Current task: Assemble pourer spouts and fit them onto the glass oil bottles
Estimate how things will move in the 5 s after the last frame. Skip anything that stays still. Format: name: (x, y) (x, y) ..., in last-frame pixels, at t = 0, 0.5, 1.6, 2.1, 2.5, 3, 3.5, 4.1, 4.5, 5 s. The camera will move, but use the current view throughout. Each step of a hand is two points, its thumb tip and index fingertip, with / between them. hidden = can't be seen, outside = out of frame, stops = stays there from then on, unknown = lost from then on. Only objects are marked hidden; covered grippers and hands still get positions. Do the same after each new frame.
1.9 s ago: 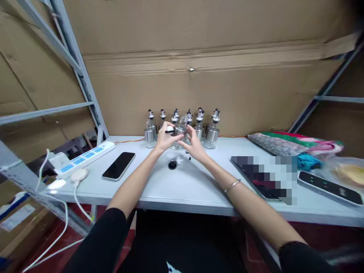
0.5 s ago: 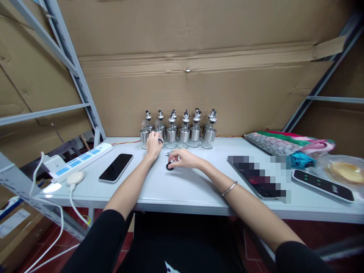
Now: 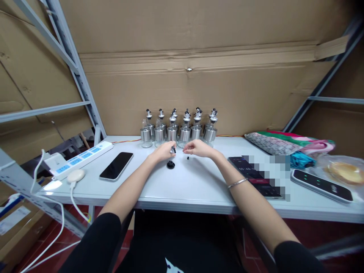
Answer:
silver pourer spout: (172, 150) (170, 149) (176, 144) (178, 145) (177, 145) (175, 145) stops
black spout lever: (174, 150) (172, 148) (179, 141) (181, 142) (181, 142) (180, 140) (184, 160) (184, 160) (183, 156) (184, 154)
left hand: (175, 155)/(175, 150) (173, 155)/(174, 150) (178, 149)/(177, 147) (177, 147)/(175, 145) (178, 148)/(175, 149) (175, 151)/(175, 149) (174, 146)/(172, 146) (174, 146)/(173, 146) (174, 145)/(172, 145) (178, 147)/(174, 142)
right hand: (185, 151)/(183, 153) (191, 152)/(188, 155) (181, 147)/(176, 138) (179, 146)/(180, 147) (179, 146)/(181, 148) (184, 141)/(177, 142) (190, 150)/(185, 152) (189, 155)/(183, 158) (187, 156)/(185, 155) (183, 142)/(181, 143)

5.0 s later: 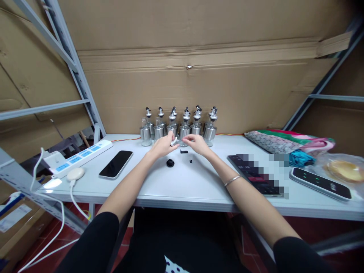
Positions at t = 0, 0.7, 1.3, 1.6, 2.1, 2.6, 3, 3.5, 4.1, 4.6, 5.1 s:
silver pourer spout: (174, 142) (177, 141) (177, 142) (176, 142) (175, 143) (177, 139) (181, 135) (179, 137) (181, 141) stops
tiny black spout cap: hidden (181, 141) (186, 147) (190, 154) (189, 162) stops
left hand: (178, 146)/(174, 140) (180, 143)/(179, 144) (179, 144)/(178, 145) (179, 144)/(176, 145) (179, 144)/(177, 144) (179, 134)/(178, 135) (179, 134)/(174, 136) (182, 143)/(181, 135) (185, 146)/(183, 138) (186, 145)/(179, 146) (183, 146)/(178, 151)
right hand: (183, 141)/(181, 142) (180, 139)/(181, 143) (184, 148)/(186, 151) (190, 155)/(192, 158) (186, 164)/(192, 162) (181, 142)/(180, 144) (184, 134)/(182, 133) (180, 133)/(183, 137) (184, 133)/(183, 146) (182, 135)/(183, 147) (180, 137)/(182, 149)

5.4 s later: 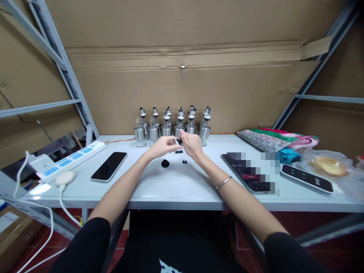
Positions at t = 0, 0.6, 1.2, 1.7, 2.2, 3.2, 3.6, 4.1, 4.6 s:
silver pourer spout: (176, 142) (176, 141) (178, 142) (176, 139) (171, 134) (164, 141) (160, 145) (162, 148) (164, 148)
black round spout stopper: hidden hidden (180, 141) (178, 139) (174, 135) (168, 141) (171, 143) (171, 163) (171, 163)
left hand: (183, 148)/(178, 148) (182, 145)/(173, 148) (181, 137)/(171, 149) (179, 145)/(179, 138) (174, 136)/(170, 142) (169, 144)/(168, 143) (166, 150)/(165, 146) (166, 154)/(167, 144) (168, 142)/(166, 136)
right hand: (180, 131)/(181, 144) (176, 135)/(185, 145) (179, 133)/(182, 145) (176, 134)/(182, 141) (174, 133)/(174, 135) (170, 140)/(171, 137) (173, 146)/(170, 143) (173, 164)/(169, 161) (171, 157)/(170, 157)

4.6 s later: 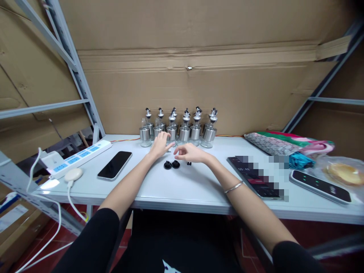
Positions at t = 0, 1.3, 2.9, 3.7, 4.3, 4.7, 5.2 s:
glass oil bottle with steel sleeve: (172, 133) (198, 134) (182, 133) (172, 135) (173, 129) stops
silver pourer spout: (172, 118) (198, 120) (178, 116) (170, 121) (181, 135) (181, 142) (173, 140)
black spout lever: (173, 111) (198, 114) (178, 114) (171, 120) (184, 132) (186, 140) (184, 156)
left hand: (173, 142)/(171, 136) (222, 122)/(210, 121) (180, 117)/(182, 116) (172, 124)/(173, 121) (181, 138)/(179, 135) (181, 143)/(178, 143) (175, 141)/(172, 141)
right hand: (176, 158)/(174, 157) (184, 136)/(194, 121) (187, 131)/(198, 117) (184, 138)/(183, 134) (179, 137)/(186, 137) (184, 133)/(184, 142) (187, 151)/(187, 155)

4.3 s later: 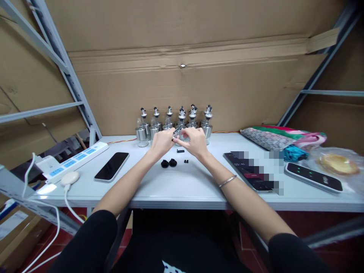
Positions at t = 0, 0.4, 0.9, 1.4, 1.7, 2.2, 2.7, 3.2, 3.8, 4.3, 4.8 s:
silver pourer spout: (176, 133) (177, 141) (169, 139) (170, 138) (171, 138) (172, 140) (173, 141) (174, 141) stops
black spout lever: (179, 130) (181, 138) (181, 154) stops
left hand: (176, 136)/(175, 134) (177, 141)/(174, 142) (171, 140)/(168, 140) (172, 140)/(168, 141) (175, 141)/(170, 135) (178, 144)/(170, 141) (179, 146)/(174, 141) (176, 144)/(174, 139) (177, 144)/(175, 137) (176, 141)/(177, 140) (177, 142)/(178, 142)
right hand: (174, 136)/(181, 136) (179, 132)/(180, 141) (184, 150)/(184, 154) (184, 153)/(185, 156) (183, 150)/(181, 154) (181, 145)/(178, 148) (176, 139)/(177, 141) (175, 137)/(179, 142) (175, 136)/(177, 142) (178, 141)/(177, 143) (178, 141)/(177, 143)

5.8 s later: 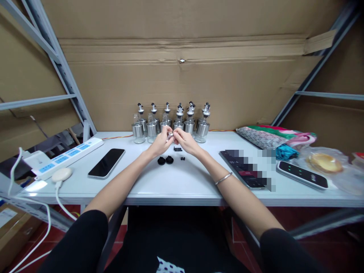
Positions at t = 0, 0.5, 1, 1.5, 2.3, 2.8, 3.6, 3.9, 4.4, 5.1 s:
silver pourer spout: (171, 136) (173, 136) (172, 134) (170, 134) (170, 136) (171, 137) (169, 135) (166, 132) (164, 132) (163, 135)
tiny black spout cap: hidden hidden (179, 136) (182, 150) (183, 156) stops
black round spout stopper: hidden hidden hidden hidden hidden (174, 138) (175, 136) (171, 134) (168, 132) (168, 134)
left hand: (174, 137)/(172, 133) (175, 137)/(174, 137) (171, 135)/(172, 139) (170, 135)/(170, 138) (173, 138)/(171, 138) (172, 132)/(168, 132) (176, 140)/(173, 135) (171, 134)/(170, 132) (168, 133)/(168, 134) (169, 136)/(166, 136)
right hand: (174, 133)/(174, 138) (175, 131)/(179, 139) (177, 135)/(182, 140) (179, 152)/(183, 152) (181, 157)/(184, 158) (173, 132)/(174, 140) (173, 132)/(175, 136) (170, 129)/(171, 133) (168, 133)/(170, 133) (170, 137)/(169, 135)

